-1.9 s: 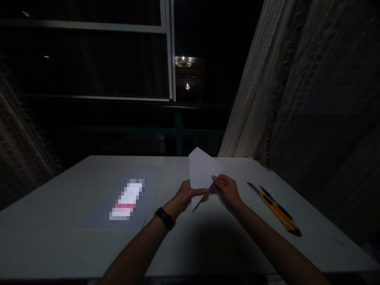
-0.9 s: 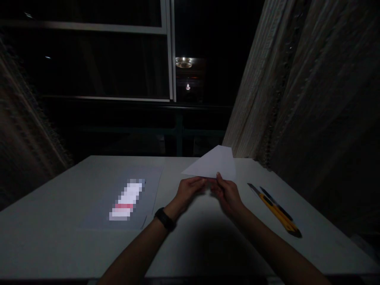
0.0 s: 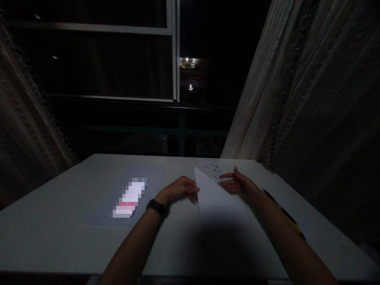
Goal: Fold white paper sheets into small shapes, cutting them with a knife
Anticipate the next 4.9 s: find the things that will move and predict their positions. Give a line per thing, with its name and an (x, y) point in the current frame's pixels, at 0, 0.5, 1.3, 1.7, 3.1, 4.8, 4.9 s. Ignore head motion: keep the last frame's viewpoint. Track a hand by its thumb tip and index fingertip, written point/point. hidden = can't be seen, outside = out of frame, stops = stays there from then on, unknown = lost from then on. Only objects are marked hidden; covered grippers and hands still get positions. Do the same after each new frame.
folded white paper sheet: (214, 198) (212, 191) (207, 190) (206, 190) (208, 197) (197, 207) (197, 207)
left hand: (200, 190)/(197, 194) (204, 182)/(205, 177) (200, 179)/(199, 173) (199, 178)/(197, 173) (204, 183)/(206, 179) unknown
right hand: (231, 171)/(221, 177) (213, 182)/(213, 185) (210, 185)/(209, 189) (209, 186)/(210, 192) (213, 181)/(207, 190) (203, 198)/(200, 191) (203, 199)/(200, 191)

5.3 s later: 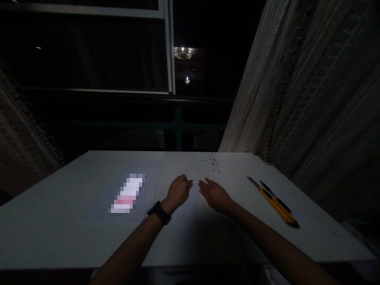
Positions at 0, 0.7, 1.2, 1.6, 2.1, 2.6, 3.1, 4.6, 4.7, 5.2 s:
folded white paper sheet: (195, 202) (195, 203) (196, 203) (196, 205) (195, 207) (196, 203) (194, 198) (194, 190) stops
left hand: (192, 185)/(193, 185) (194, 191)/(195, 186) (194, 192)/(197, 186) (194, 192)/(197, 186) (193, 192)/(196, 187) (193, 192)/(195, 187) (187, 186)/(187, 179) (186, 179)/(185, 174) stops
right hand: (201, 192)/(197, 185) (201, 193)/(197, 186) (201, 183)/(203, 185) (197, 191)/(200, 191) (195, 205)/(197, 204) unknown

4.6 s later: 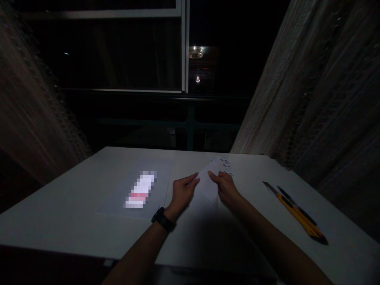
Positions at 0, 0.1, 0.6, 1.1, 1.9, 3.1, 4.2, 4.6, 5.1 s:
folded white paper sheet: (208, 191) (208, 191) (208, 191) (207, 190) (207, 191) (204, 202) (202, 206) (199, 210) (194, 210)
left hand: (199, 179)/(198, 174) (199, 180)/(198, 174) (199, 179)/(199, 174) (198, 180)/(198, 174) (204, 174)/(204, 179) (203, 187)/(200, 189) stops
right hand: (208, 173)/(208, 175) (209, 173)/(208, 175) (209, 173)/(209, 175) (209, 174)/(211, 175) (210, 173)/(213, 174) (211, 182)/(212, 183) (207, 196)/(210, 198) (204, 203)/(208, 204) (194, 221)/(200, 219)

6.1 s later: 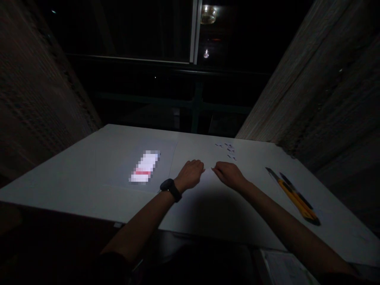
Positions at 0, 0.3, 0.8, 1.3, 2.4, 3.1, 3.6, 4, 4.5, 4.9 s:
right hand: (213, 170)/(216, 172) (215, 168)/(218, 170) (211, 174)/(214, 176) (197, 209)/(196, 208) (215, 168)/(217, 170) (218, 168)/(219, 169) (215, 171)/(217, 173) (224, 169)/(221, 169) (212, 173)/(214, 173) (214, 176)/(212, 176)

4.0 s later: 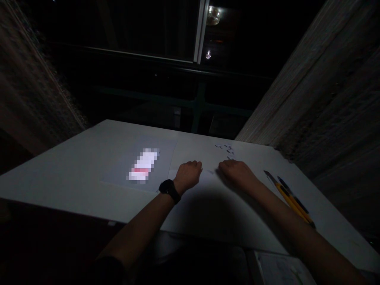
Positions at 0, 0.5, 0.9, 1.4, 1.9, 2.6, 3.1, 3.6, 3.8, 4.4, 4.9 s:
folded white paper sheet: (197, 190) (197, 190) (197, 191) (196, 190) (200, 169) (203, 172) (202, 172) (212, 156) (213, 155) (222, 171) (230, 179)
left hand: (202, 170)/(199, 170) (203, 171)/(200, 170) (202, 171)/(200, 170) (202, 171)/(199, 170) (193, 144)/(193, 150) (199, 141)/(200, 147) (192, 137)/(199, 146) (206, 155)/(204, 155) (205, 154)/(203, 154) (185, 128)/(196, 134) (233, 175)/(226, 177)
right hand: (223, 171)/(221, 171) (212, 175)/(213, 175) (213, 178)/(211, 178) (185, 238)/(185, 236) (210, 171)/(211, 170) (220, 169)/(219, 169) (225, 172)/(223, 173) (232, 159)/(231, 158) (235, 160)/(232, 159) (239, 162)/(238, 163) (239, 167)/(239, 168)

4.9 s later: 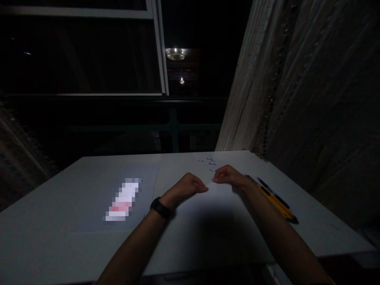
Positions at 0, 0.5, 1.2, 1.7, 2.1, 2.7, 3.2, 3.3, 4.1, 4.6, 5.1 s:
folded white paper sheet: (209, 195) (197, 184) (200, 185) (201, 188) (202, 190) (199, 186) (199, 188) (199, 191) (201, 192) (207, 189) (207, 187)
left hand: (210, 191)/(205, 193) (190, 176)/(189, 176) (191, 183)/(189, 182) (189, 188)/(190, 189) (186, 185)/(189, 182) (188, 185)/(189, 184) (190, 187)/(191, 182) (189, 187)/(191, 182) (188, 185)/(191, 181) (186, 181)/(189, 177) (183, 182)/(187, 177)
right hand: (214, 181)/(216, 181) (207, 179)/(206, 175) (204, 184)/(202, 177) (208, 189)/(202, 180) (208, 187)/(202, 179) (208, 187)/(201, 179) (204, 190)/(199, 178) (204, 189)/(198, 177) (207, 187)/(202, 181) (210, 184)/(205, 177) (214, 182)/(207, 176)

